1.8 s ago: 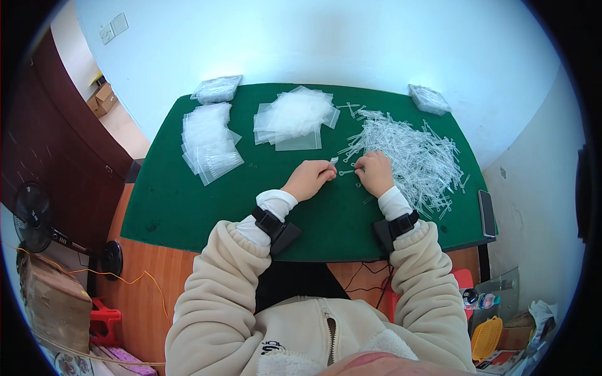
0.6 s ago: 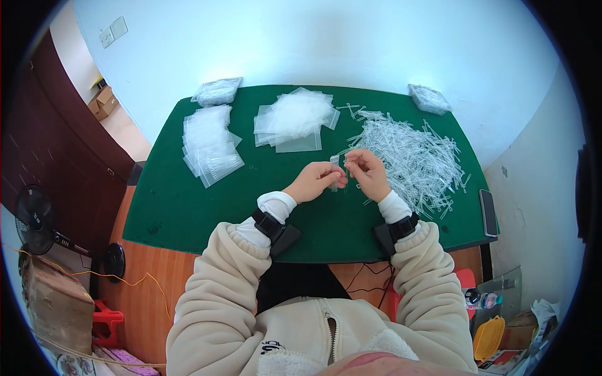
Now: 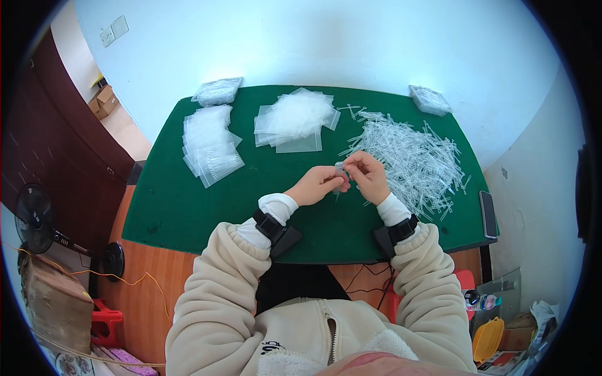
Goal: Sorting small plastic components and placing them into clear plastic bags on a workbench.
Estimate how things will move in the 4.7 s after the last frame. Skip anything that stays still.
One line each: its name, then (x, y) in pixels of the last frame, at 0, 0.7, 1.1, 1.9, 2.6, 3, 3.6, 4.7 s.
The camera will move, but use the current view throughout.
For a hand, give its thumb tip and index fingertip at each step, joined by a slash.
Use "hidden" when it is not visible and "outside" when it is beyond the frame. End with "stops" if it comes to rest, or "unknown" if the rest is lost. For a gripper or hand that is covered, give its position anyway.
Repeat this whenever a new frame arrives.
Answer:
clear zip bag: (298, 143) (298, 143) (298, 143) (298, 153) (288, 185) (293, 187) (319, 201) (314, 193)
bunch of clear plastic pins: (339, 177) (340, 177) (344, 176) (273, 133) (274, 129) (293, 142) (306, 155) (309, 153)
left hand: (342, 181)/(347, 183) (341, 186)/(342, 187) (343, 185)/(345, 186) (272, 124)/(277, 121) (273, 123)/(277, 120) (290, 130)/(294, 128) (309, 151)/(313, 153) (310, 147)/(316, 148)
right hand: (348, 167)/(346, 162) (347, 171)/(344, 167) (350, 173)/(349, 167) (314, 174)/(313, 166) (291, 169)/(296, 160) (301, 173)/(305, 168) (320, 175)/(322, 172) (319, 171)/(323, 167)

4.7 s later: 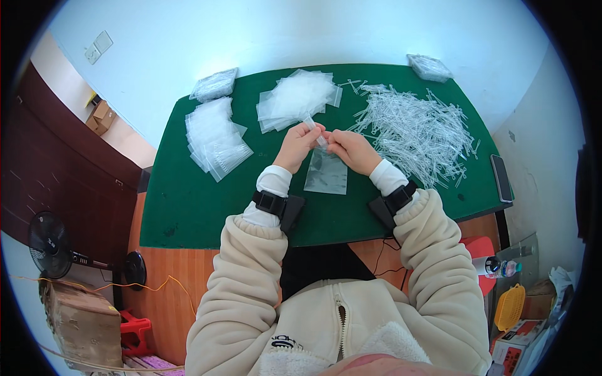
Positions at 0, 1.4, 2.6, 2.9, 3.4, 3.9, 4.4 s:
clear zip bag: (327, 172) (338, 188) (329, 146) stops
bunch of clear plastic pins: (316, 133) (331, 172) (323, 135) (326, 135) (327, 135) (325, 139) (328, 153)
left hand: (316, 126)/(323, 127) (336, 162)/(336, 168) (330, 141)/(325, 135) (321, 137)/(325, 134) (322, 133)/(325, 129) (319, 130)/(318, 131) (319, 128)/(318, 131)
right hand: (330, 149)/(332, 145) (332, 148)/(337, 150) (344, 129)/(341, 130) (337, 136)/(340, 137) stops

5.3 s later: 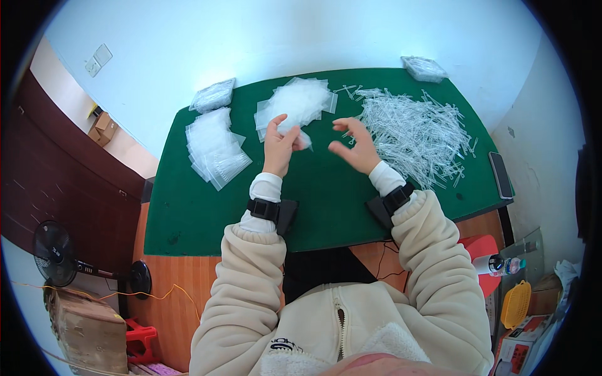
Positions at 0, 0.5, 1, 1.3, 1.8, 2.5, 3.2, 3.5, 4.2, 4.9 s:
clear zip bag: (297, 136) (319, 149) (324, 154) (326, 158) (325, 160) (323, 165) (323, 174) (324, 181) (332, 173) (335, 172)
bunch of clear plastic pins: (299, 139) (325, 149) (327, 157) (329, 161) (325, 160) (323, 164) (325, 174) (326, 179) (333, 174) (336, 174)
left hand: (293, 125)/(290, 117) (291, 122)/(285, 113) (312, 135)/(313, 137) (316, 138)/(317, 138) (316, 143)/(314, 145) (316, 139)/(314, 146) (323, 145)/(322, 149) (325, 150)/(323, 156) (321, 150)/(318, 151) (318, 152)/(315, 151)
right hand: (338, 132)/(341, 124) (327, 157)/(322, 144) (330, 151)/(328, 149) (330, 156)/(331, 154) (327, 165)/(328, 159) (325, 159)/(332, 161) (326, 158)/(326, 160) (328, 148)/(329, 151) (332, 147)/(334, 147) (335, 148)/(336, 147)

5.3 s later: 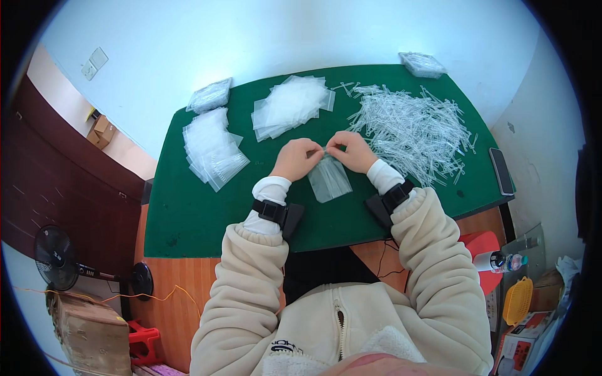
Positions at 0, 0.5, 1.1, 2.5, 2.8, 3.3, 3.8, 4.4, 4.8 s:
clear zip bag: (329, 177) (337, 172) (334, 165) (335, 177) (336, 162) (341, 173) (333, 176) (332, 170) (337, 172)
bunch of clear plastic pins: (330, 178) (338, 174) (335, 167) (335, 178) (337, 165) (341, 175) (333, 178) (332, 173) (337, 175)
right hand: (331, 149)/(332, 148) (333, 148)/(334, 147) (340, 137)/(342, 138) (328, 145)/(331, 150) (336, 134)/(338, 138) (329, 153)/(331, 151) (331, 152)/(334, 150) stops

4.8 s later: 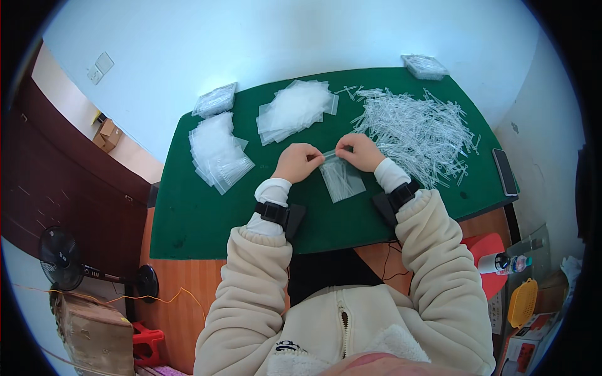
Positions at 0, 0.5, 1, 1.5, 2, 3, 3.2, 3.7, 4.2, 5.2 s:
clear zip bag: (341, 176) (338, 180) (337, 167) (326, 157) (334, 142) (325, 149) (324, 150) (232, 167) (216, 151) (246, 152)
bunch of clear plastic pins: (341, 179) (338, 182) (337, 170) (328, 160) (336, 146) (325, 150) (324, 150) (232, 169) (217, 152) hidden
left hand: (322, 160)/(319, 160) (324, 161)/(320, 160) (322, 151)/(317, 147) (315, 146)/(311, 145) (315, 143)/(315, 143) (307, 139)/(306, 139) (304, 138)/(303, 140) (226, 168)/(218, 168) (233, 164)/(222, 145) (278, 247)/(347, 116)
right hand: (337, 155)/(340, 153) (336, 154)/(338, 153) (341, 144)/(342, 142) (332, 154)/(334, 155) (351, 127)/(353, 132) (338, 140)/(340, 143) (338, 142)/(342, 146) (332, 152)/(335, 154) (329, 157)/(332, 156) (321, 162)/(321, 160)

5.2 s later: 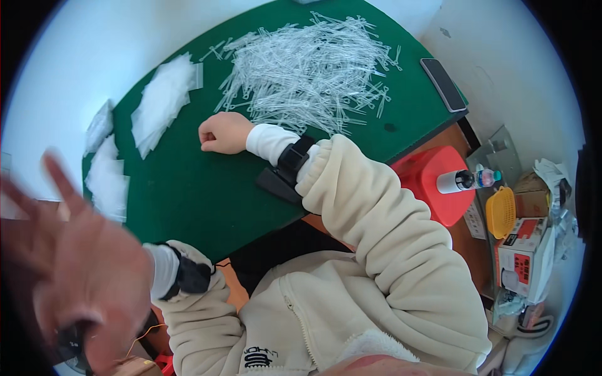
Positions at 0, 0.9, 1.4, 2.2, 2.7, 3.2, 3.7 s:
right hand: (206, 147)/(207, 143) (217, 147)/(220, 142) stops

